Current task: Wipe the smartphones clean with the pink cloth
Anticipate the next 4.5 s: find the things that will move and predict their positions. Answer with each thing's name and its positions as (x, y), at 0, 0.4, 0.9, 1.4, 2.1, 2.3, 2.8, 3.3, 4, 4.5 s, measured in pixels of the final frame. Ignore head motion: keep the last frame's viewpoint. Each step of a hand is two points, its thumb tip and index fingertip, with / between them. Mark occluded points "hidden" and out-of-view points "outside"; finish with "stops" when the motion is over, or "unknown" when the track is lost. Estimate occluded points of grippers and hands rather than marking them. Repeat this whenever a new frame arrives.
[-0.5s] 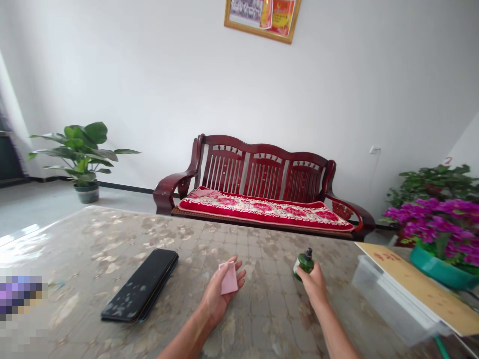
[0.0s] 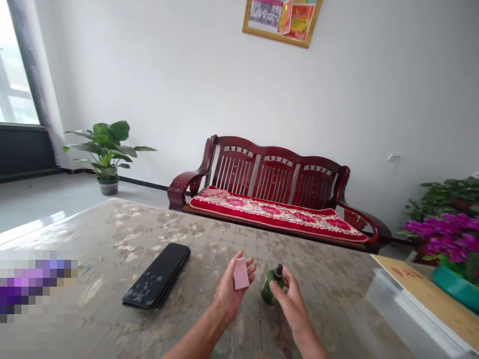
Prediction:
pink cloth: (240, 273) (251, 269) (261, 262) (267, 263) (251, 279) (235, 286) (223, 295) (224, 291) (228, 311) (237, 298)
green pump bottle: (272, 285) (271, 286) (271, 285) (272, 286) (272, 282) (272, 282) (276, 280) (331, 287) stops
left hand: (237, 259)/(241, 253) (247, 252)/(250, 246) (258, 249)/(259, 240) (262, 250)/(265, 241) (246, 260)/(256, 256) (230, 266)/(241, 261) (223, 276)/(228, 272) (222, 273)/(230, 269) (230, 288)/(238, 279) (225, 275)/(227, 264)
right hand: (278, 276)/(283, 265) (278, 249)/(270, 251) (280, 251)/(268, 252) (278, 252)/(270, 251) (269, 285)/(272, 270) (263, 290)/(267, 278) (266, 286)/(275, 272) (320, 287)/(331, 287) (235, 289)/(226, 298) (246, 290)/(239, 293)

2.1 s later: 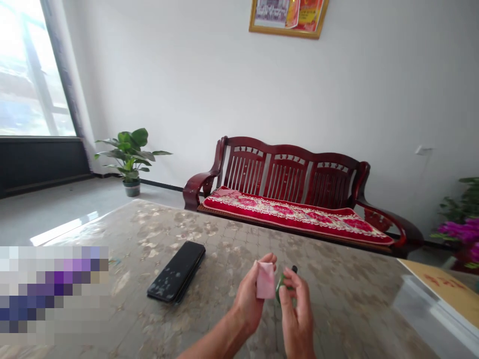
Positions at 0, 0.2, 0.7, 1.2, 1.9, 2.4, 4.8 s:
pink cloth: (265, 280) (250, 286) (238, 295) (239, 291) (243, 311) (252, 298) hidden
green pump bottle: (285, 284) (285, 284) (291, 283) (351, 293) stops
black smartphone: (177, 270) (177, 270) (177, 270) (177, 270) (177, 270) (177, 270) (240, 290)
left hand: (259, 261)/(270, 257) (244, 266)/(254, 262) (237, 276)/(242, 272) (236, 273)/(244, 269) (244, 288)/(252, 280) (239, 275)/(241, 264) (245, 287)/(241, 274)
right hand: (284, 287)/(287, 272) (278, 292)/(282, 281) (281, 288)/(290, 274) (340, 292)/(351, 293) (250, 290)/(241, 298) (260, 292)/(254, 294) unknown

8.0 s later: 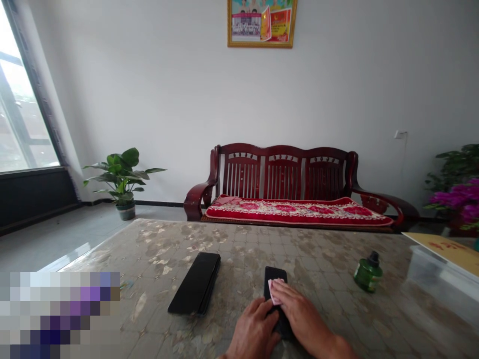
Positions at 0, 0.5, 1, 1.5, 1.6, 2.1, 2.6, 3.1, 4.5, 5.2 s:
pink cloth: (274, 291) (266, 277) (264, 270) (271, 286) (270, 276) (279, 293) (274, 288) (266, 269) (274, 292) (273, 292)
left hand: (281, 339)/(280, 319) (278, 336)/(280, 315) (278, 336)/(280, 315) (279, 337)/(280, 316) (279, 336)/(281, 315) (279, 336)/(281, 316) (273, 328)/(278, 311) (273, 328)/(278, 309) (274, 328)/(281, 305) (273, 327)/(280, 305)
right hand: (277, 301)/(266, 285) (269, 285)/(258, 273) (268, 277)/(255, 270) (277, 294)/(263, 280) (277, 283)/(264, 272) (283, 301)/(271, 286) (277, 295)/(265, 281) (267, 275)/(253, 265) (283, 301)/(267, 285) (283, 302)/(266, 285)

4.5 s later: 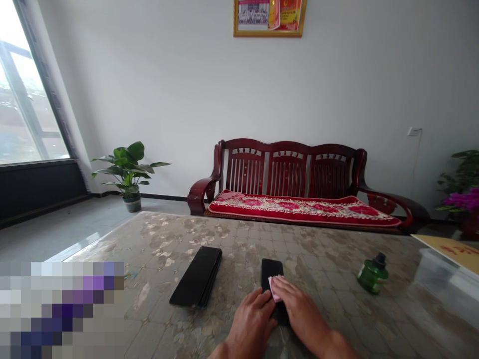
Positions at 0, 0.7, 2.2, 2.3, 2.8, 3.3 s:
pink cloth: (275, 288) (274, 288) (268, 284) (270, 273) (280, 299) (293, 283)
left hand: (274, 324)/(281, 302) (273, 323)/(281, 302) (273, 324)/(279, 306) (271, 323)/(278, 305) (272, 323)/(280, 302) (257, 310)/(273, 303)
right hand: (283, 298)/(267, 281) (284, 299)/(267, 281) (276, 289)/(261, 280) (278, 281)/(262, 273) (285, 303)/(270, 296) (296, 280)/(288, 277)

